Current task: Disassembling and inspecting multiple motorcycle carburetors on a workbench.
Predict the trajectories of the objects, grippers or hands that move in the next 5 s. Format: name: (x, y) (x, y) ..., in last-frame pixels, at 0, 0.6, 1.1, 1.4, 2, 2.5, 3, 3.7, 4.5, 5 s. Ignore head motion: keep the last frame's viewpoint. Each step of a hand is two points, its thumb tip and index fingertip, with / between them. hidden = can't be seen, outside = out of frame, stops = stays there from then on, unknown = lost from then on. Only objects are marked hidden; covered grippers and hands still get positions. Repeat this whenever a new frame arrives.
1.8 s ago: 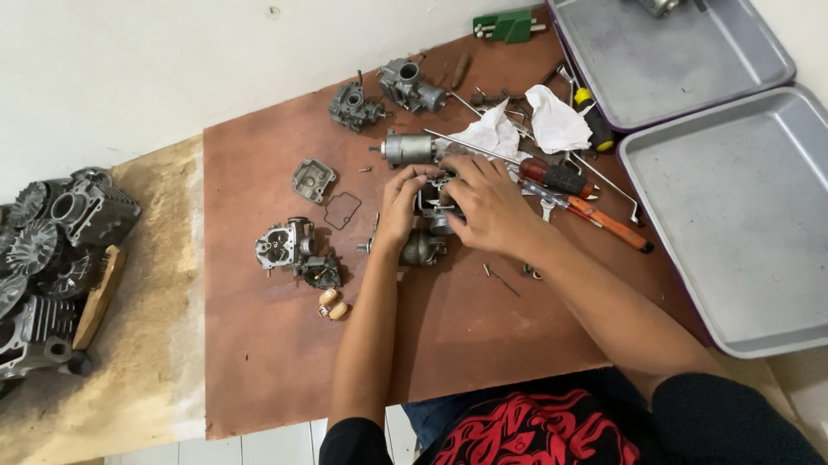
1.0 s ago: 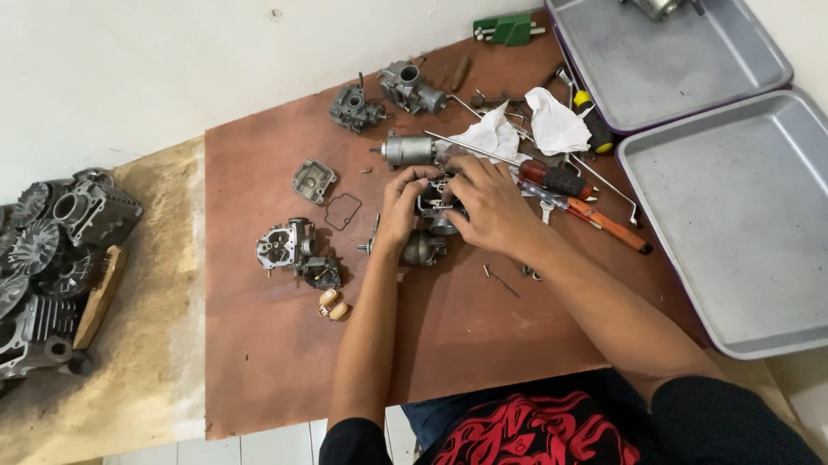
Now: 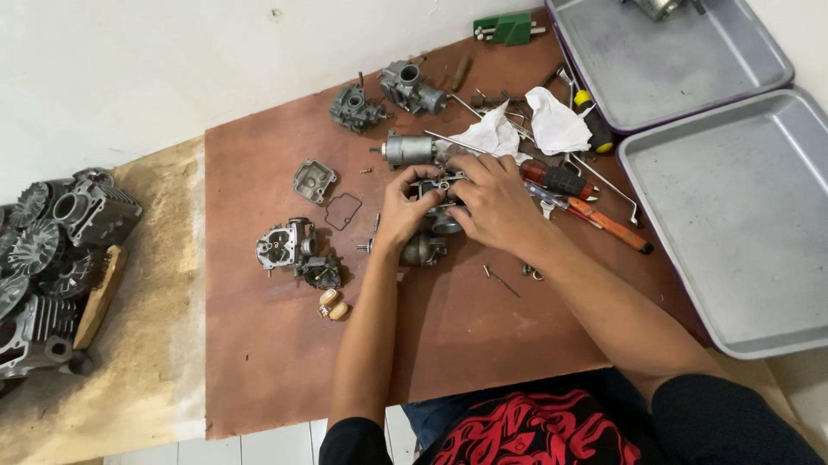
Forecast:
left hand: (443, 193)/(439, 173) (428, 188)/(434, 173) (427, 187)/(434, 173) (417, 184)/(435, 174) (391, 171)/(420, 152) (436, 199)/(434, 157) (459, 230)/(445, 170) (454, 231)/(441, 181) stops
right hand: (451, 210)/(461, 192) (450, 210)/(454, 197) (447, 213)/(453, 189) (453, 234)/(448, 163) (449, 231)/(448, 162) (449, 228)/(448, 162) (466, 233)/(452, 166) (332, 178)/(329, 174) (331, 181)/(338, 183) (344, 193)/(335, 194)

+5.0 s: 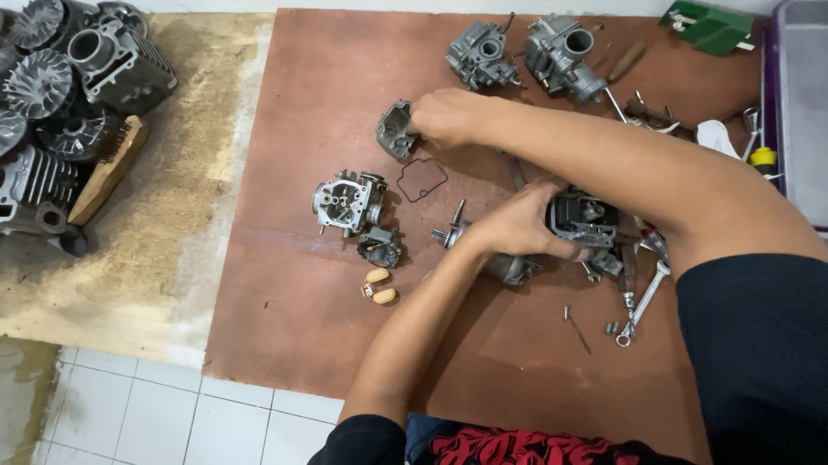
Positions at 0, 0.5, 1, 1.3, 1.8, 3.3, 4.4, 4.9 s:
open carburetor body with black float: (583, 220) (584, 222) (592, 227) (582, 223) (575, 228) (574, 234) stops
left hand: (576, 256)/(588, 182) (584, 254)/(589, 206) (592, 267)/(597, 201) (571, 265)/(593, 183) (572, 270)/(604, 191) (566, 273)/(604, 196) stops
right hand: (434, 139)/(422, 134) (426, 139)/(427, 138) (504, 117)/(499, 113) (618, 194)/(609, 188) (621, 233)/(613, 228) (613, 239)/(602, 231) (632, 246)/(606, 237) (635, 236)/(610, 225)

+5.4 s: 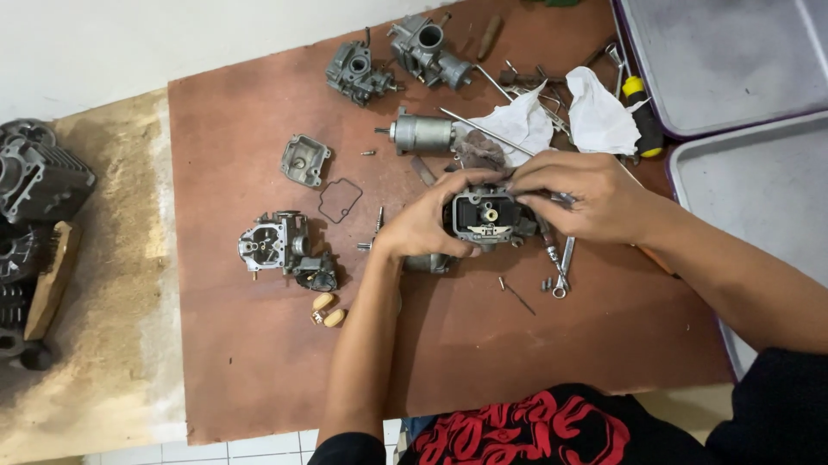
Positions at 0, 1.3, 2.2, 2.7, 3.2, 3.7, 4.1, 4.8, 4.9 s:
open carburetor body with black float: (485, 217) (482, 220) (477, 222) (474, 224) (473, 225) (472, 225) (471, 224) (475, 200) (473, 191)
left hand: (478, 257)/(496, 176) (476, 256)/(500, 182) (475, 259)/(497, 184) (473, 260)/(497, 186) (472, 261)/(496, 186) (472, 261)/(495, 188) (471, 261)/(494, 187) (477, 244)/(485, 164) (479, 237)/(479, 159)
right hand: (529, 202)/(515, 193) (512, 222)/(500, 218) (505, 222)/(499, 217) (496, 229)/(506, 220) (497, 230)/(511, 220) (497, 230)/(506, 219) (500, 230)/(509, 223) (540, 212)/(553, 204) (544, 214)/(558, 206)

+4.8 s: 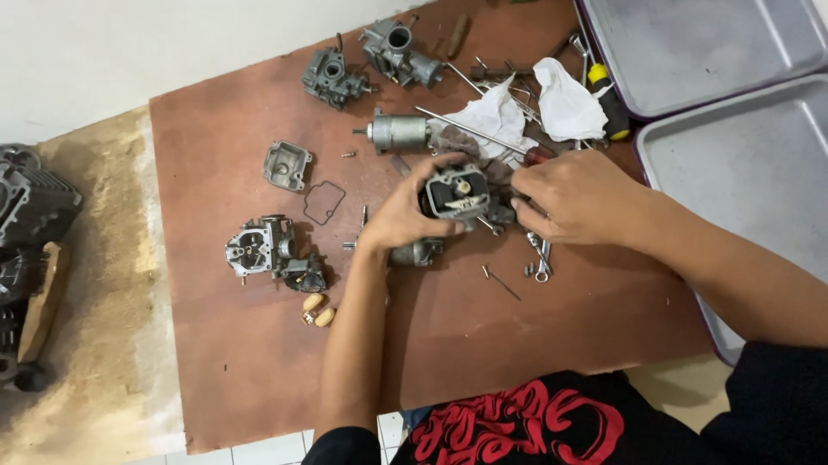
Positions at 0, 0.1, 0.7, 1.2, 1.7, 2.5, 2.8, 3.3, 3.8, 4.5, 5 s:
open carburetor body with black float: (457, 194) (454, 186) (443, 179) (440, 193) (439, 186) (443, 189) (444, 192) (448, 194) (449, 201) (453, 205) (456, 211)
small silver wrench: (489, 223) (489, 223) (489, 223) (475, 223) (476, 222) (483, 242) (521, 230) (555, 200) (516, 171) (475, 190) (465, 194)
left hand: (463, 236)/(464, 158) (464, 229)/(458, 155) (456, 215)/(441, 148) (451, 227)/(439, 161) (453, 214)/(437, 155) (458, 218)/(440, 158) (455, 225)/(442, 162) (459, 233)/(446, 165) (457, 238)/(449, 170) (456, 241)/(453, 170) (454, 244)/(455, 178)
right hand: (518, 200)/(530, 192) (522, 203)/(536, 193) (508, 224)/(502, 212) (482, 228)/(493, 218) (498, 239)/(501, 222) (494, 246)/(502, 230) (538, 243)/(545, 224) (546, 208)/(530, 187) (519, 178)/(515, 174) (480, 189)/(471, 177) (472, 188)/(459, 193)

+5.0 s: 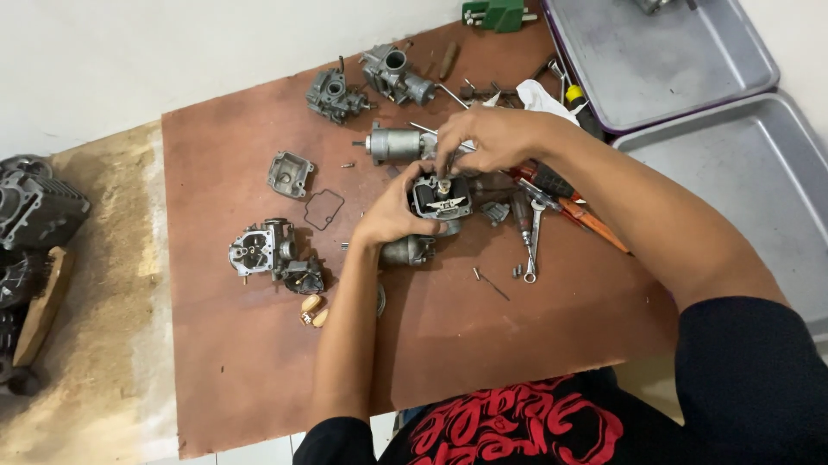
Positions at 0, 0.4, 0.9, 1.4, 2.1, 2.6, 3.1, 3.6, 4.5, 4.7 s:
small silver wrench: (450, 172) (447, 174) (448, 179) (450, 182) (451, 185) (451, 185) (451, 188) (449, 189) (480, 233) (467, 252)
left hand: (441, 229)/(442, 170) (438, 231)/(443, 168) (440, 242)/(444, 168) (444, 241)/(446, 168) (440, 242)/(445, 170) (443, 244)/(444, 168) stops
right hand: (457, 173)/(445, 177) (459, 175)/(449, 172) (457, 182)/(450, 169) (456, 180)/(455, 170) (454, 186)/(466, 175) (456, 185)/(471, 179) (460, 185)/(478, 183) (457, 185)/(478, 188) (500, 229)/(506, 228) (492, 252)/(497, 245)

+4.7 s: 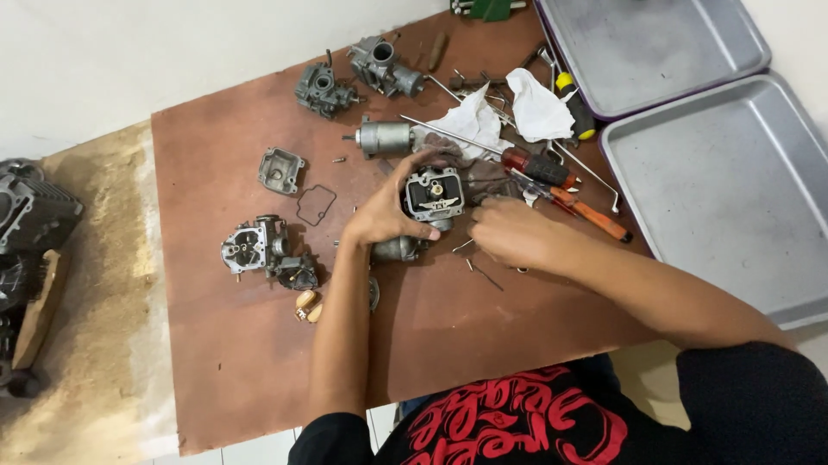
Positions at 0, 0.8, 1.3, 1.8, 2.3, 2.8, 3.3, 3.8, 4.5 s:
thin black rubber gasket: (316, 204) (316, 204) (316, 204) (312, 217) (312, 212) (396, 149) (447, 175) (441, 186) (444, 191)
left hand: (440, 241)/(436, 151) (440, 243)/(437, 147) (427, 238)/(437, 181) (436, 232)/(442, 173) (445, 233)/(441, 202) (440, 239)/(438, 152) (444, 239)/(444, 156) (446, 240)/(446, 159) (447, 240)/(446, 163)
right hand: (490, 243)/(494, 236) (486, 250)/(474, 240) (401, 212)/(403, 203) (322, 207)/(320, 208) (328, 206)/(324, 203) (403, 125)/(390, 129) (468, 160)/(455, 154) (461, 168)/(452, 167) (454, 176)/(442, 171)

